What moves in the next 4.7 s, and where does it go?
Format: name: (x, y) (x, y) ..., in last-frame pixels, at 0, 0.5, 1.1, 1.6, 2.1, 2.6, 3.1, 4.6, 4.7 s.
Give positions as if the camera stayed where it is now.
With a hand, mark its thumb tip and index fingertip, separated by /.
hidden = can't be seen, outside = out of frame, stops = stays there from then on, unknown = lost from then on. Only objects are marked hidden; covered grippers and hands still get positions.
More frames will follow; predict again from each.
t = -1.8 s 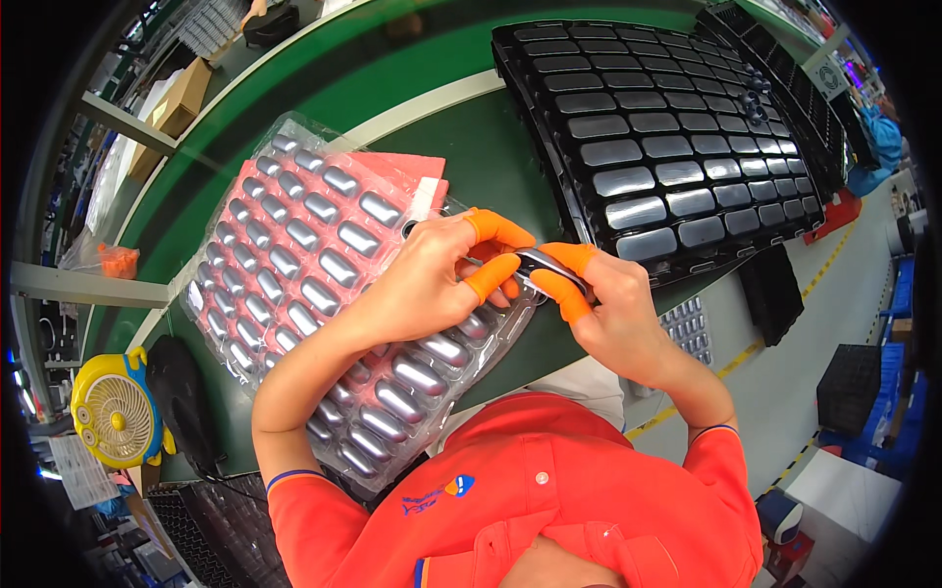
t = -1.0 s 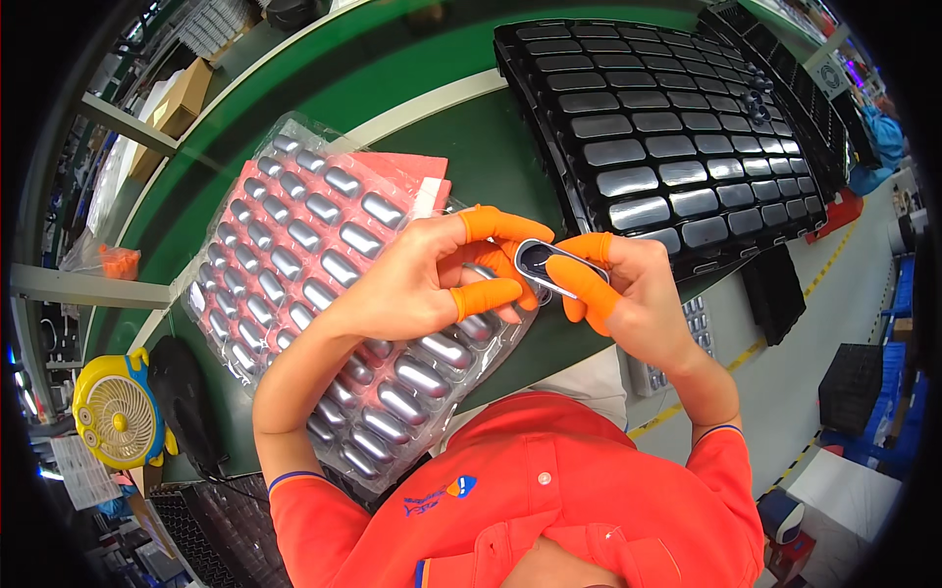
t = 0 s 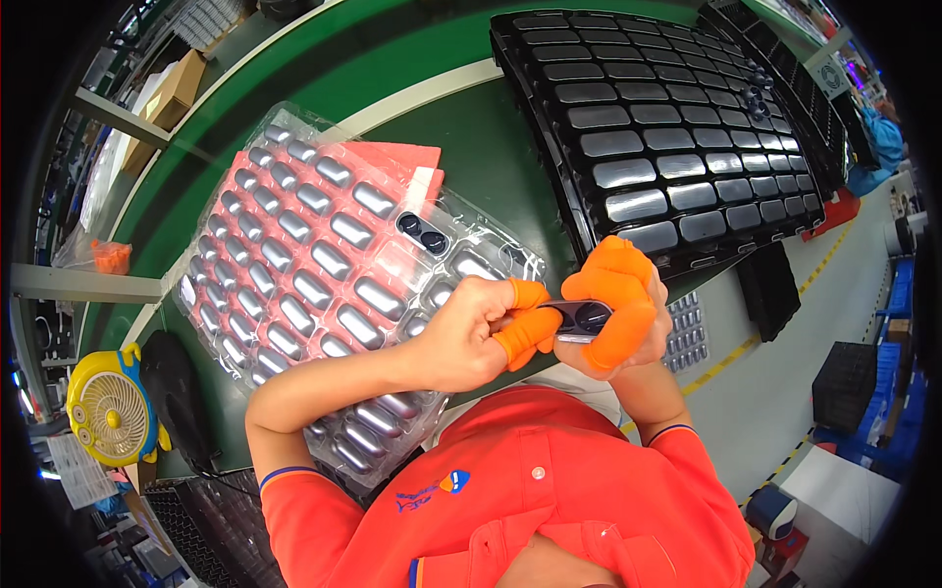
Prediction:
silver oval case with dark insert: (575, 319) (585, 289) (544, 296) (522, 234) (399, 263) (389, 258) stops
silver oval case shell: (378, 297) (378, 297) (378, 297) (377, 300) (375, 302) (374, 305) (555, 224) (542, 274) (549, 280)
left hand: (556, 325)/(542, 344) (524, 273)/(530, 247) (522, 301)/(543, 264) (501, 266)/(520, 203) (363, 295)/(384, 262) (343, 321)/(364, 278) (535, 232)/(553, 177) (541, 293)/(555, 227) (540, 288)/(556, 227)
right hand: (543, 311)/(584, 286) (618, 225)/(564, 259) (540, 289)/(539, 280) (536, 241)/(535, 185) (689, 218)/(690, 193) (739, 96)/(748, 90) (748, 107)/(748, 89) (566, 265)/(589, 224) (564, 268)/(586, 222)

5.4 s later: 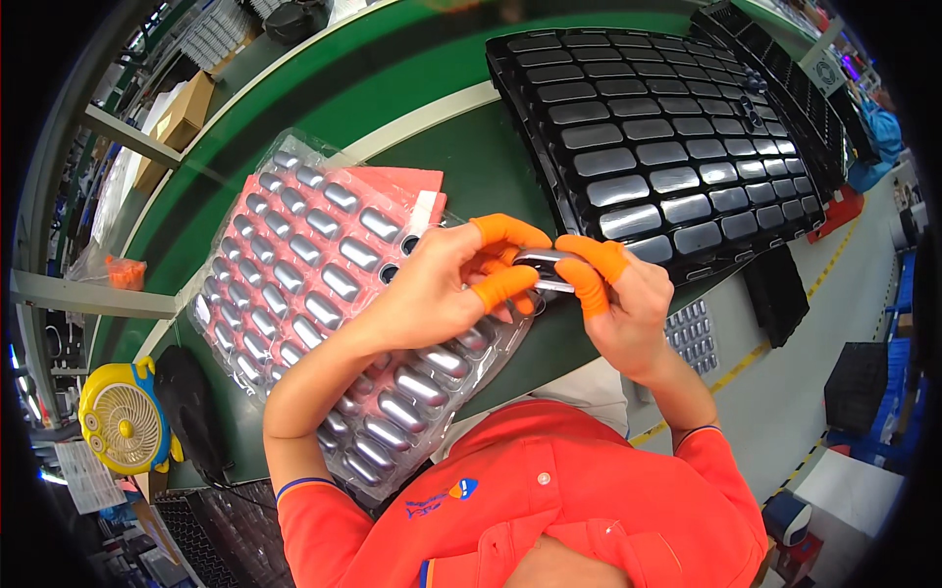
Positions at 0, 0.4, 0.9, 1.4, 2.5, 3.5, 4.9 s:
silver oval case shell: (551, 284) (561, 269) (575, 309) (551, 307) (571, 321) (377, 317) (392, 312)
dark oval earbud case insert: (546, 260) (561, 259) (574, 308) (554, 309) (570, 320) (380, 316) (389, 311)
silver oval case shell: (370, 353) (370, 353) (370, 353) (370, 353) (370, 353) (370, 353) (562, 286)
left hand: (522, 280)/(538, 258) (527, 270)/(543, 238) (530, 291)/(559, 253) (536, 299)/(547, 275) (531, 312)/(557, 271) (360, 328)/(370, 309) (547, 299)/(566, 240)
right hand: (565, 265)/(570, 244) (565, 270)/(568, 236) (592, 271)/(552, 295) (557, 287)/(542, 291) (582, 270)/(535, 273) (489, 331)/(481, 306) (616, 225)/(610, 207)

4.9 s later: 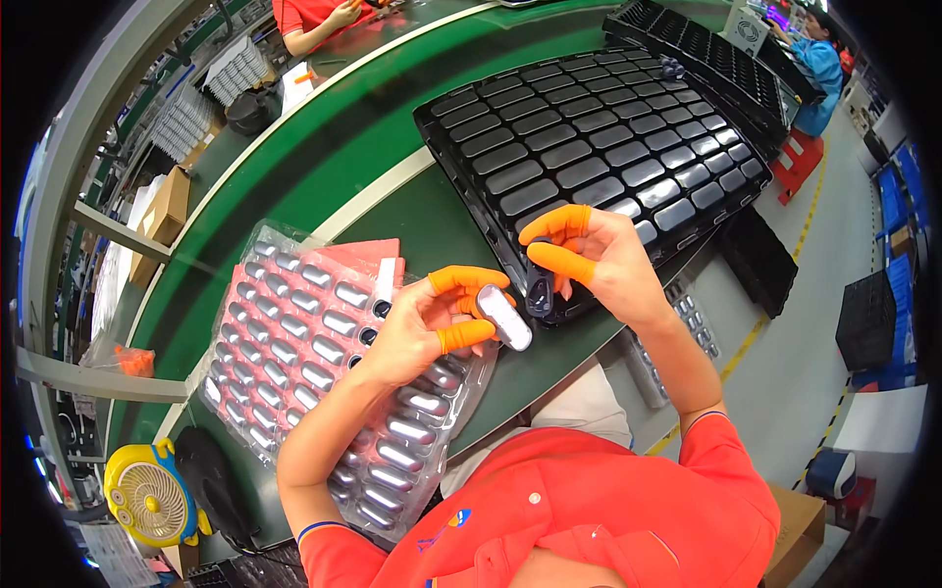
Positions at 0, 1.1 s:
dark oval earbud case insert: (540, 285) (505, 307)
right hand: (535, 253)/(529, 238) (527, 305)/(529, 284)

